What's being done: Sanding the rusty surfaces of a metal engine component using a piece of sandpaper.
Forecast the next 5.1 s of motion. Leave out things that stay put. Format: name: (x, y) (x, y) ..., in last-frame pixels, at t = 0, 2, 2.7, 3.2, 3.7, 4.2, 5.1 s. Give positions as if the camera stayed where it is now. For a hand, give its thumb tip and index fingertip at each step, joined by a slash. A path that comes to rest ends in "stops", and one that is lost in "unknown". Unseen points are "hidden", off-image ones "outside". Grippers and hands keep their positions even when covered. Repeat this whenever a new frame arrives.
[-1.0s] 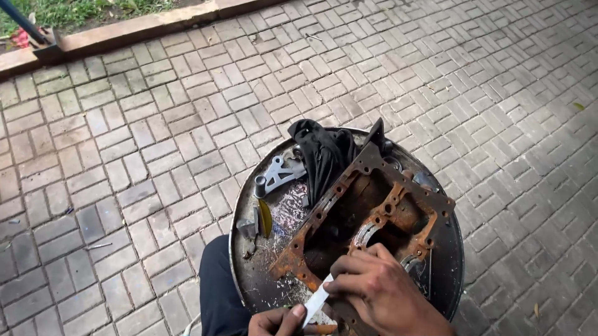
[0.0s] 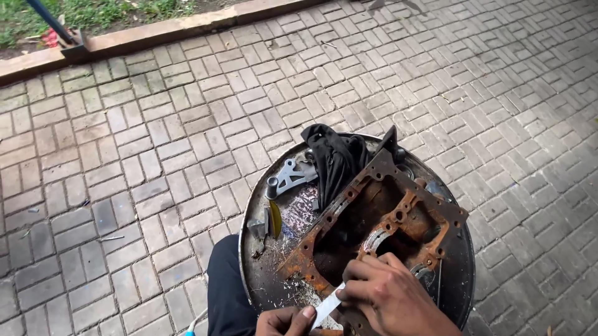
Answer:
thin silvery-white strip: (328, 305) (334, 309) (343, 311) hidden hidden hidden hidden
left hand: (317, 308)/outside (317, 305)/(331, 321) (359, 335)/outside (248, 277)/(258, 276) (255, 284)/(264, 283) (261, 286)/(268, 283) (271, 291)/(278, 289)
right hand: (352, 299)/(342, 299) (356, 299)/(346, 298) (347, 310)/(339, 290) (332, 308)/(333, 298) (335, 306)/(333, 297) (334, 310)/(327, 301) (333, 308)/(332, 290)

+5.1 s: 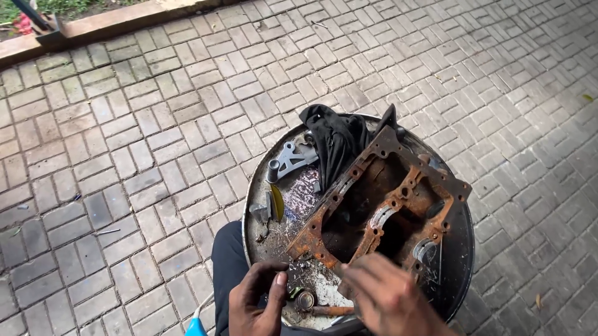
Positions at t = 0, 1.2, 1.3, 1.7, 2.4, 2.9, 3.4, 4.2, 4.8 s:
thin silvery-white strip: hidden hidden hidden (344, 283) (344, 273) (341, 270) (338, 263) (342, 267) (358, 272)
left hand: (282, 273)/(289, 270) (325, 318)/(317, 319) (330, 318)/(332, 325) (317, 291)/(330, 318) (322, 283)/(325, 315) (322, 280)/(323, 311) (320, 274)/(319, 306) (323, 275)/(324, 305) unknown
right hand: (345, 285)/(343, 268) (353, 322)/(344, 316) (360, 309)/(351, 294) (339, 308)/(333, 299) (360, 265)/(356, 248) (345, 250)/(348, 251) (341, 242)/(346, 246) (347, 244)/(352, 251) (375, 248)/(377, 250)

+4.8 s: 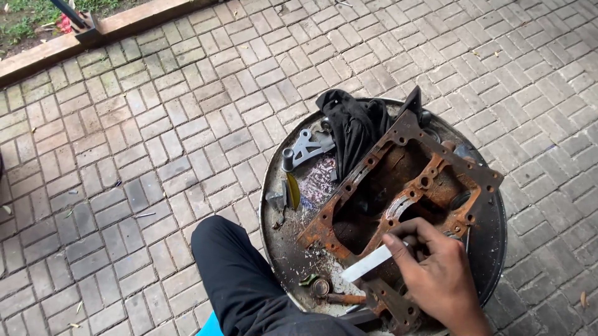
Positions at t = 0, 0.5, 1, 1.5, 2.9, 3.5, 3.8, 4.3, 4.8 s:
thin silvery-white strip: (368, 263) (371, 266) (364, 268) (351, 266) (338, 249) (346, 257) (350, 264) (346, 259) (350, 259)
right hand: (387, 240)/(390, 243) (395, 245)/(394, 240) (376, 269)/(377, 235) (365, 260)/(365, 242) (345, 235)/(347, 228) (347, 231)/(349, 231) (350, 236)/(350, 235) (349, 233)/(349, 235) (350, 228)/(352, 229)

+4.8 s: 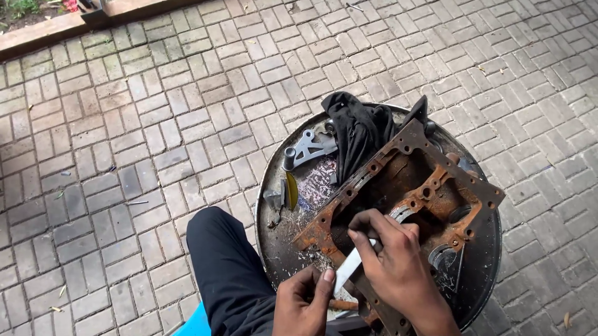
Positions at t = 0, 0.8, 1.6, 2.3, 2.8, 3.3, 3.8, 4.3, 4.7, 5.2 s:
thin silvery-white strip: (349, 266) (344, 261) (351, 285) (327, 267) (325, 255) (331, 267) (328, 251) (335, 268) (333, 261) (329, 244)
left hand: (331, 269)/(321, 299) (322, 263)/(306, 293) (329, 282)/(319, 311) (322, 273)/(315, 271) (325, 261)/(312, 272) (327, 269)/(313, 277) (323, 257)/(311, 264) (327, 263)/(315, 270) (328, 263)/(311, 267) (326, 254)/(314, 264)
right hand: (351, 235)/(353, 236) (347, 233)/(347, 231) (360, 260)/(361, 254) (341, 264)/(323, 253) (344, 252)/(330, 239) (351, 265)/(339, 255) (347, 254)/(344, 249) (355, 262)/(353, 264) (347, 262)/(346, 258) (348, 243)/(339, 237)

